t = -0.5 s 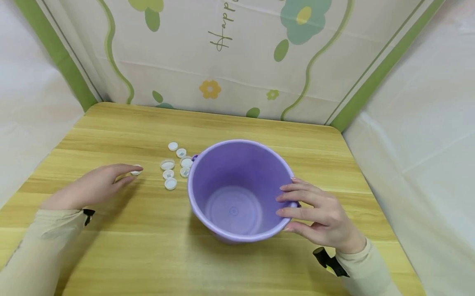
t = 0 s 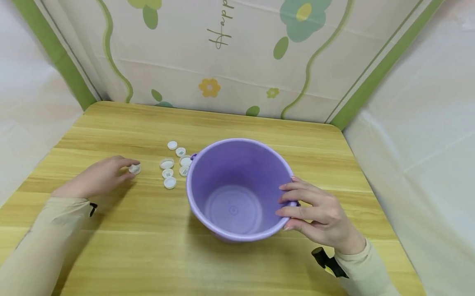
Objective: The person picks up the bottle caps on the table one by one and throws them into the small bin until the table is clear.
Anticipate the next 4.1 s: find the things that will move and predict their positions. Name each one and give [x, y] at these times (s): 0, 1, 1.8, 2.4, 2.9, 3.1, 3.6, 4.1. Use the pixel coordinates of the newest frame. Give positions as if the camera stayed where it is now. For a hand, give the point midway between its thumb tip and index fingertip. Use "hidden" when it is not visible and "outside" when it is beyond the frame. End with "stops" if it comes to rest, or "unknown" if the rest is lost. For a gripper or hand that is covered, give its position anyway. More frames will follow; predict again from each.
small white bottle cap: [134, 169] [138, 161] [160, 135] [223, 147] [237, 152] [237, 154] [234, 178] [221, 205]
left hand: [135, 169] [140, 163] [162, 140] [224, 153] [239, 159] [239, 161] [240, 165] [225, 153]

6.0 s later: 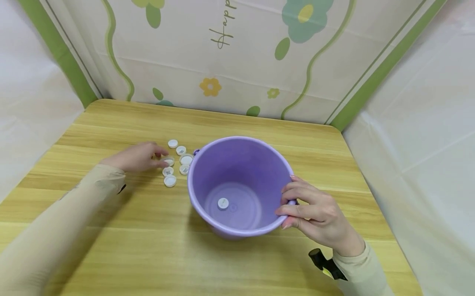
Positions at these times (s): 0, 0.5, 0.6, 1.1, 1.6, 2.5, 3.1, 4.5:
wide white bottle cap: [168, 161] [165, 156] [164, 154] [168, 156] [169, 156] [168, 133] [216, 135] [237, 196]
left hand: [167, 162] [164, 157] [162, 157] [162, 158] [163, 159] [163, 139] [214, 140] [241, 159]

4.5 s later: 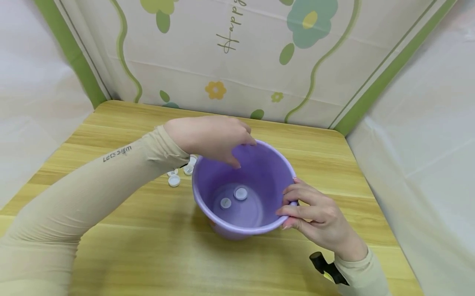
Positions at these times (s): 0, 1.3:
left hand: [246, 160] [191, 155]

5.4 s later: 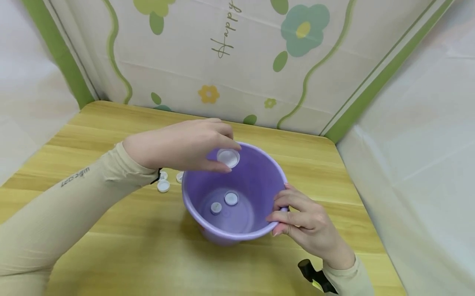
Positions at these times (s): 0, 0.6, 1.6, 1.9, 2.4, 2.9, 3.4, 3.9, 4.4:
large white bottle cap: [229, 158] [230, 199] stops
white bottle cap with printed code: [180, 177] [180, 177] [180, 177] [180, 177] [183, 176] hidden hidden hidden [179, 157]
left hand: [232, 165] [226, 163] [176, 158] [180, 175] [178, 181] [174, 179] [175, 180] [178, 181] [175, 161]

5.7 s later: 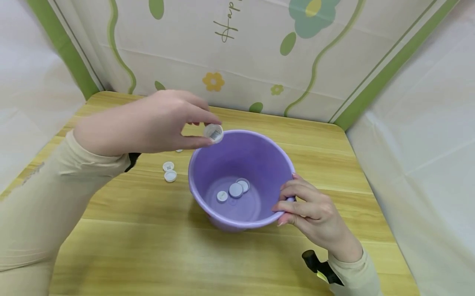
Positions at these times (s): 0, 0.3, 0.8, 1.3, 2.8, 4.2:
white bottle cap with printed code: [214, 133] [239, 147] [257, 161] [256, 168] [239, 178] [239, 178]
left hand: [214, 137] [239, 153] [253, 170] [252, 178] [184, 153] [169, 182]

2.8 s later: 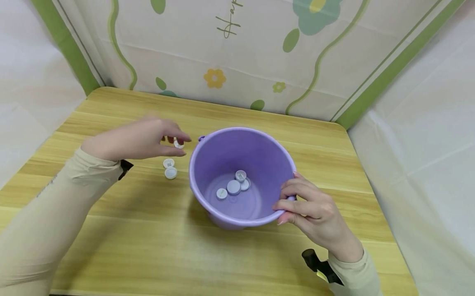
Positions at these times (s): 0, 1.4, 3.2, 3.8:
white bottle cap: [171, 173] [173, 173] [183, 120] [221, 110]
left hand: [186, 151] [170, 179] [185, 122] [222, 115]

